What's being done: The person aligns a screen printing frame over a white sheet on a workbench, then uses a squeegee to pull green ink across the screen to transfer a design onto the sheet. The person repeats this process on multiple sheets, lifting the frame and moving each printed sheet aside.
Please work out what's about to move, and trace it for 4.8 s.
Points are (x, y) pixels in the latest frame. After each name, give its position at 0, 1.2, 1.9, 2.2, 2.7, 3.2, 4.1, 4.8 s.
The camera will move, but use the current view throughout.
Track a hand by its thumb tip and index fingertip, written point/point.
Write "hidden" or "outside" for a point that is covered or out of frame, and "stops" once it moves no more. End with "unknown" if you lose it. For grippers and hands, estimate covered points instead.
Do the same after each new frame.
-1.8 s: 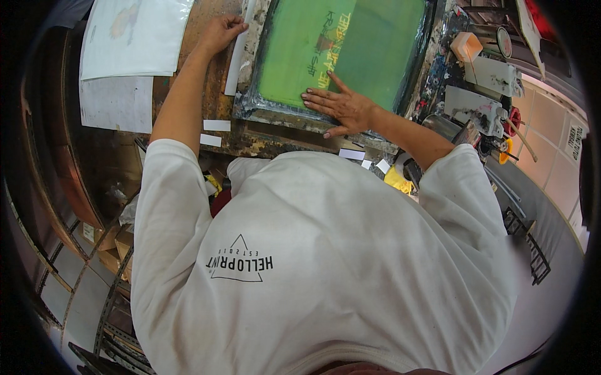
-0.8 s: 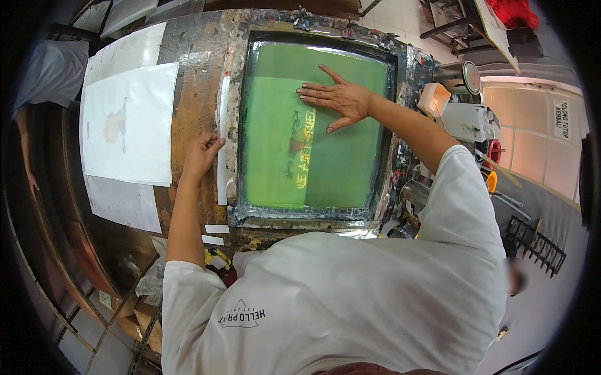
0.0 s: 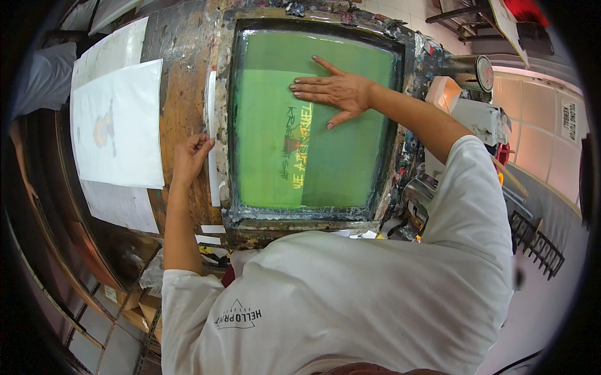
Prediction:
white sheet with cartoon print: (261, 137) (262, 125) stops
left hand: (212, 140)/(208, 140) (216, 125)/(213, 121) stops
right hand: (328, 129)/(296, 92) (304, 218)/(300, 197) (314, 215)/(312, 208) stops

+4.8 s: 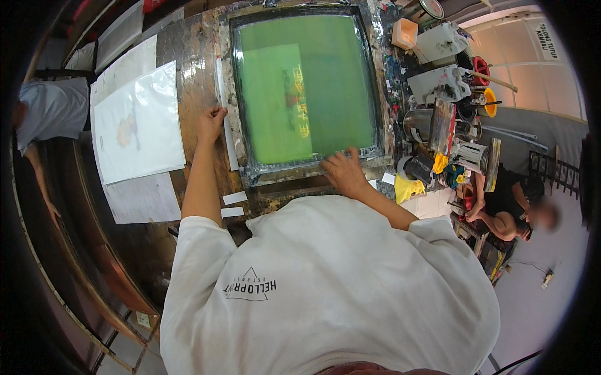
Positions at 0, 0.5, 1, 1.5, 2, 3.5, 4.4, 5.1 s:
right hand: (327, 173)/(325, 167) (327, 174)/(325, 167) (328, 174)/(324, 165) (327, 174)/(325, 167) (327, 180)/(302, 154) (326, 135)/(297, 103) (320, 83)/(287, 61) (316, 82)/(286, 61)

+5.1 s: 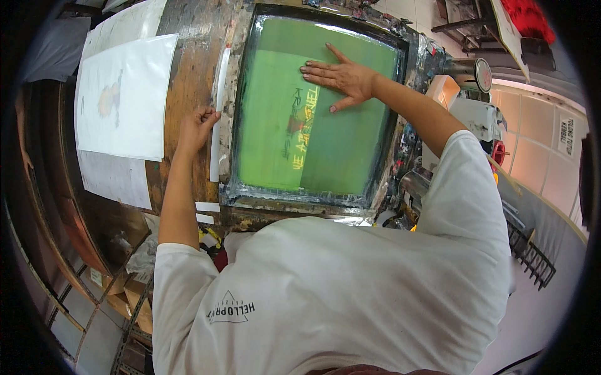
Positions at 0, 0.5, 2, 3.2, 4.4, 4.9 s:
green mesh screen printing frame: (316, 105) (316, 105) (315, 101) (316, 100) (317, 91) (321, 92)
white sheet with cartoon print: (263, 117) (262, 176) (261, 191) (245, 195) (217, 338) (217, 338)
left hand: (218, 114)/(214, 114) (220, 107)/(218, 107) (222, 99)/(220, 101) (222, 101)/(220, 98) (199, 171)/(198, 164) (220, 152)/(220, 141)
right hand: (329, 110)/(305, 74) (298, 191)/(301, 165) (309, 204)/(309, 196) (310, 203)/(309, 193) (313, 193)/(311, 183) (315, 193)/(315, 181)

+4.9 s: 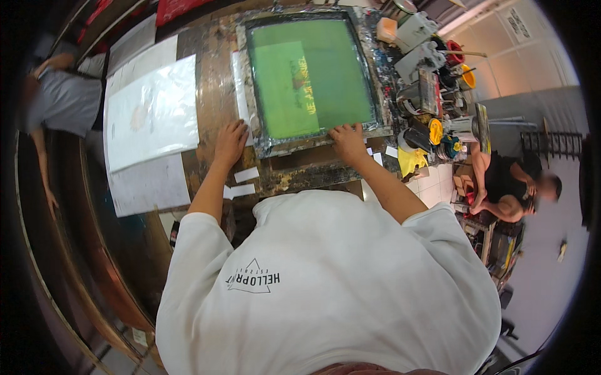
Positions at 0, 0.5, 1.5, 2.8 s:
green mesh screen printing frame: (310, 77) (313, 77) (323, 45) outside
left hand: (247, 133)/(245, 125) (248, 134)/(247, 125) (246, 131)/(243, 127) (281, 148)/(256, 135)
right hand: (337, 144)/(332, 133) (337, 144)/(332, 133) (366, 91)/(355, 65) outside

